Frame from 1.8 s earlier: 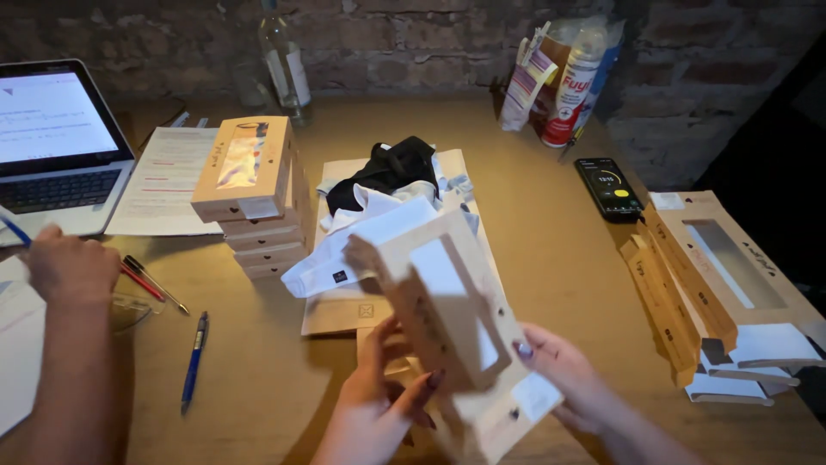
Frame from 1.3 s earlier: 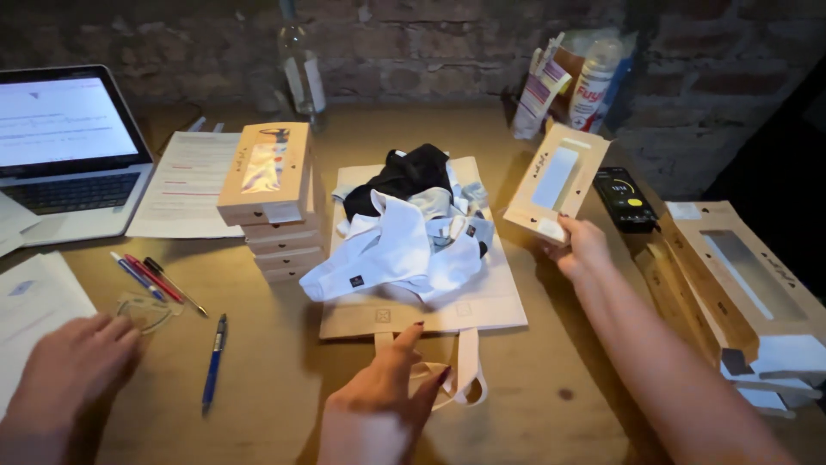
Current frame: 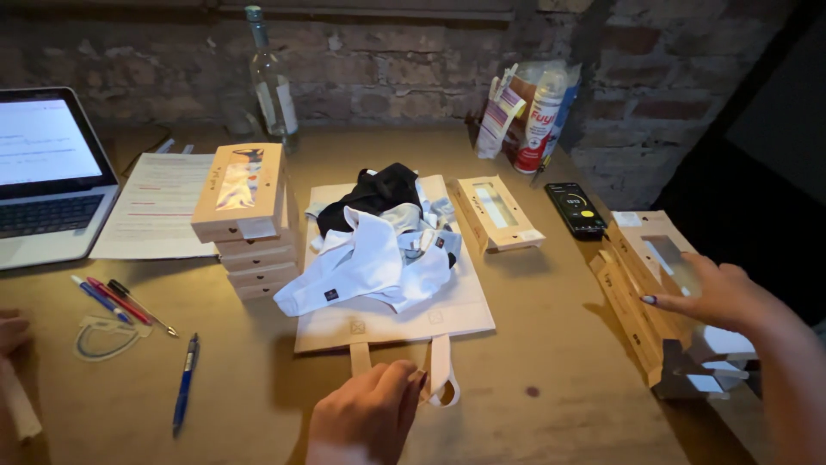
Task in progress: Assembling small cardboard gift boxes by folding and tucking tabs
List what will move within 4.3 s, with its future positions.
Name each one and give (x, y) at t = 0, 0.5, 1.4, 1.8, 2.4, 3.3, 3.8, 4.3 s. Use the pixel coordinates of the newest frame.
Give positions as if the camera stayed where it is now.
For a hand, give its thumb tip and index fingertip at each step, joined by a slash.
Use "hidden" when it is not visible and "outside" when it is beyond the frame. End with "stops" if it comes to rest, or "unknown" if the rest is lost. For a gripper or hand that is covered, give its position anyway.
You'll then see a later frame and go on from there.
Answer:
kraft window gift box with love lettering: (669, 265) (662, 267) (661, 281) (602, 313) (570, 328) (546, 170) (496, 161) (514, 157)
kraft window gift box with love lettering: (658, 316) (652, 316) (647, 324) (588, 356) (552, 367) (541, 207) (484, 189) (497, 179)
kraft window gift box: (635, 329) (635, 329) (630, 341) (573, 376) (536, 380) (547, 239) (498, 220) (494, 217)
left hand: (413, 375)/(407, 381) (417, 380)/(409, 382) (434, 393)/(445, 406) (554, 408)/(516, 373) (568, 409)/(525, 347) (322, 414)/(346, 391) (107, 243)/(115, 245) (54, 360)/(71, 350)
right hand: (648, 298)/(685, 256) (650, 294)/(688, 245) (695, 285)/(688, 282) (642, 297)/(617, 325) (602, 353)/(581, 326) (572, 194)/(555, 199) (519, 174)/(511, 191) (541, 165)/(544, 162)

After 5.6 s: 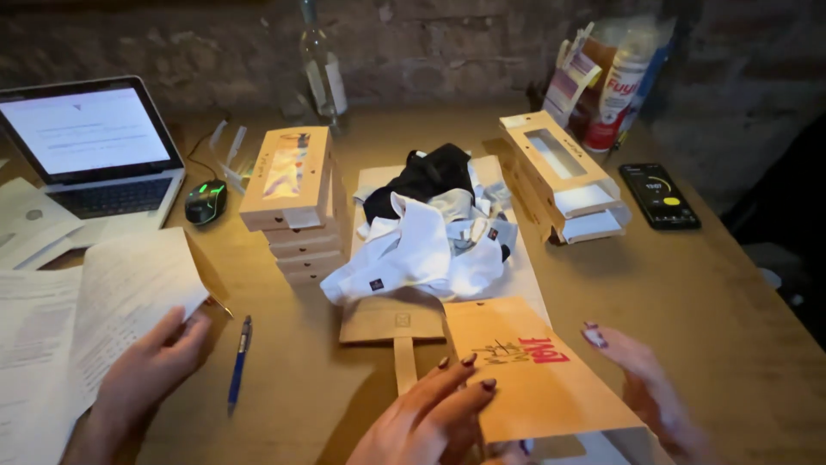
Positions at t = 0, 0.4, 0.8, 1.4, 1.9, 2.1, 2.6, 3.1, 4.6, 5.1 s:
kraft window gift box with love lettering: (536, 375) (530, 372) (514, 362) (515, 359) (516, 363) (514, 364) (513, 358) (512, 357) (514, 345) (516, 338)
left hand: (505, 447)/(488, 383) (500, 459)/(481, 381) (533, 462)/(514, 443) outside/(527, 406) outside outside/(526, 422) outside/(560, 461) (507, 461)/(497, 402) outside/(537, 434) (540, 460)/(525, 428)
right hand: (601, 383)/(588, 339) (592, 447)/(603, 420) (655, 441)/(603, 423) (646, 401)/(638, 397) (648, 406)/(640, 398) (648, 405)/(639, 398) (648, 412)/(640, 406) (646, 433)/(626, 437) (644, 423)/(642, 415) (646, 431)/(630, 426)

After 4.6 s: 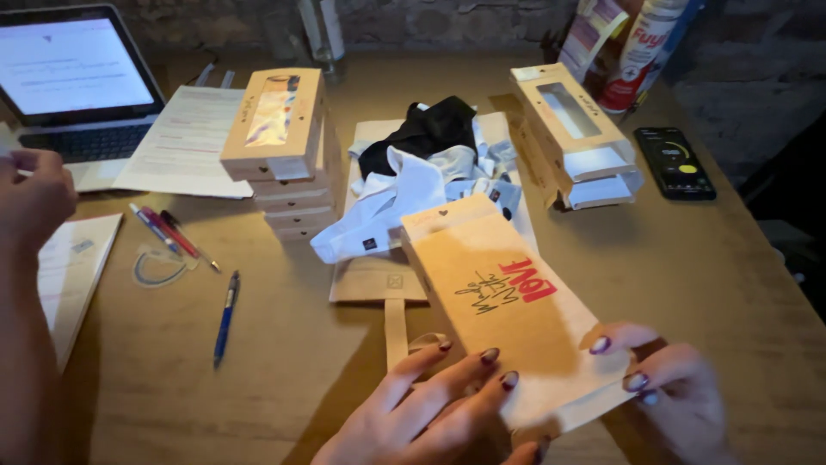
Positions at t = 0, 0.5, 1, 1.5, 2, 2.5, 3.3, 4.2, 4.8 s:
kraft window gift box with love lettering: (508, 310) (511, 303) (506, 303) (498, 293) (492, 294) (489, 297) (489, 296) (487, 298) (470, 295)
left hand: (544, 439)/(527, 405) (528, 429)/(514, 398) (488, 426)/(496, 398) (507, 420)/(537, 443) (512, 425)/(542, 442) (513, 417)/(545, 434) (490, 406)/(532, 419) (498, 397)/(534, 425) (490, 385)/(530, 411)
right hand: (642, 395)/(640, 387) (642, 404)/(625, 397) (655, 411)/(642, 409) (613, 410)/(597, 423) (588, 419)/(582, 429) (592, 421)/(584, 417) (620, 371)/(603, 353) (601, 364)/(581, 340) (569, 402)/(552, 326)

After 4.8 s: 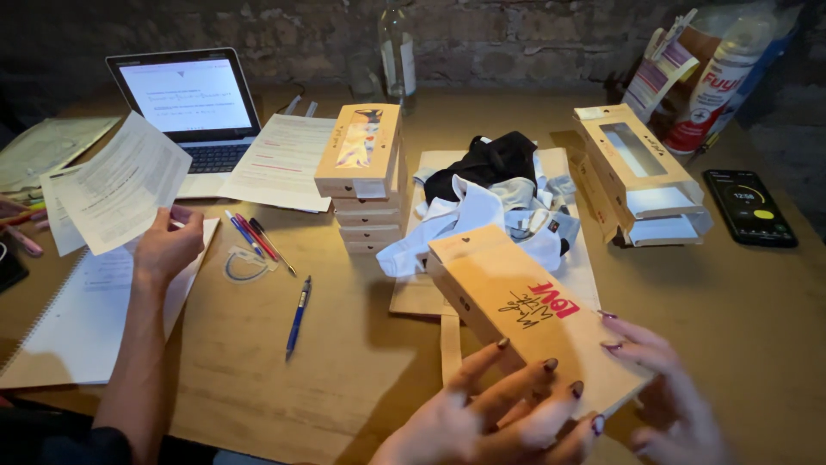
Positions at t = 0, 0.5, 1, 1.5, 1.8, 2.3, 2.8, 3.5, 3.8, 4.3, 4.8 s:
kraft window gift box with love lettering: (532, 316) (594, 305) (524, 308) (603, 385) (603, 395) (611, 400) (609, 389) (616, 399) (624, 402) (610, 397) (603, 397)
left hand: (550, 400)/(590, 426) (505, 372)/(494, 373) (486, 342)/(476, 316) (554, 410)/(545, 376) (548, 429)/(530, 348) (556, 435)/(525, 385) (549, 425)/(558, 386) (552, 420)/(558, 393) (560, 426)/(550, 383) (548, 422)/(550, 396) (555, 420)/(553, 373)
right hand: (625, 433)/(611, 357) (654, 367)/(667, 343) (609, 376)/(593, 353) (689, 417)/(704, 374) (686, 422)/(652, 380) (684, 422)/(647, 389) (679, 426)/(647, 375) (655, 437)/(661, 442) (689, 460)/(738, 405) (703, 446)/(677, 408) (685, 442)/(661, 424)

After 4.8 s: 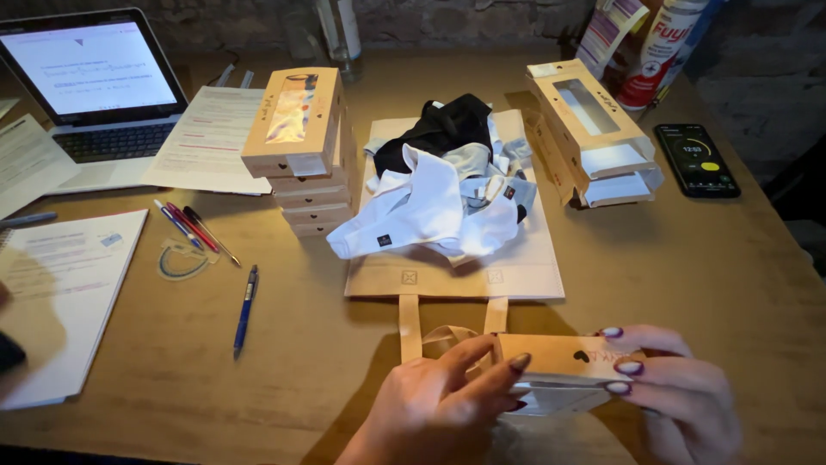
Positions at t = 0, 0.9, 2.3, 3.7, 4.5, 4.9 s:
left hand: (516, 395)/(510, 351) (498, 408)/(518, 370) (504, 402)/(510, 344) (534, 423)/(554, 411) (525, 414)/(545, 397) (522, 402)/(547, 388)
right hand: (643, 407)/(619, 390) (631, 405)/(628, 381) (618, 409)/(620, 388) (603, 414)/(616, 379) (641, 403)/(624, 388) (614, 398)/(619, 382)

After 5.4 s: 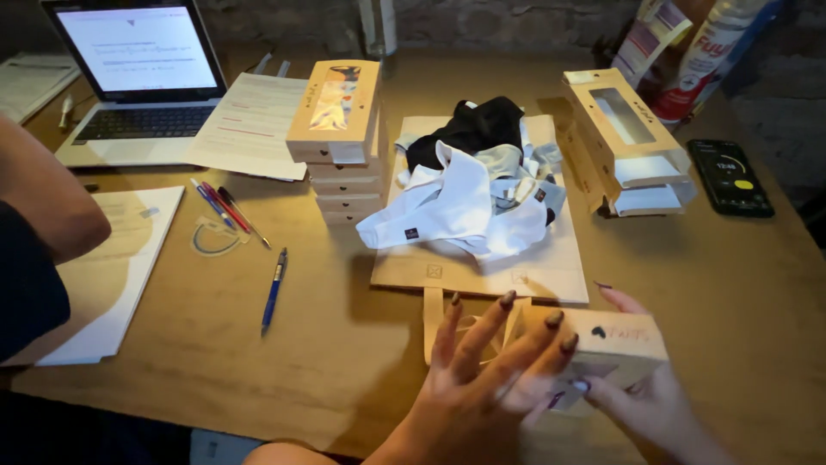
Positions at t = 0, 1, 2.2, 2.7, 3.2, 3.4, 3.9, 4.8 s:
kraft window gift box with love lettering: (594, 351) outside hidden outside stops
kraft window gift box with love lettering: (625, 125) (625, 125) (625, 125) (625, 125) (615, 120) (597, 99) (499, 241) (564, 324)
left hand: (554, 383)/(570, 348) (541, 374)/(541, 342) (535, 373)/(531, 353) (533, 372)/(528, 366) (534, 372)/(532, 372) (523, 355)/(526, 345) (492, 331)/(465, 274) (474, 343)/(493, 315)
right hand: (583, 384)/(609, 296) (763, 301)/(786, 273) (598, 150)/(655, 120) (589, 146)/(655, 127) (605, 145)/(663, 115) (601, 155)/(664, 95) (542, 349)/(602, 254) (566, 429)/(644, 379)

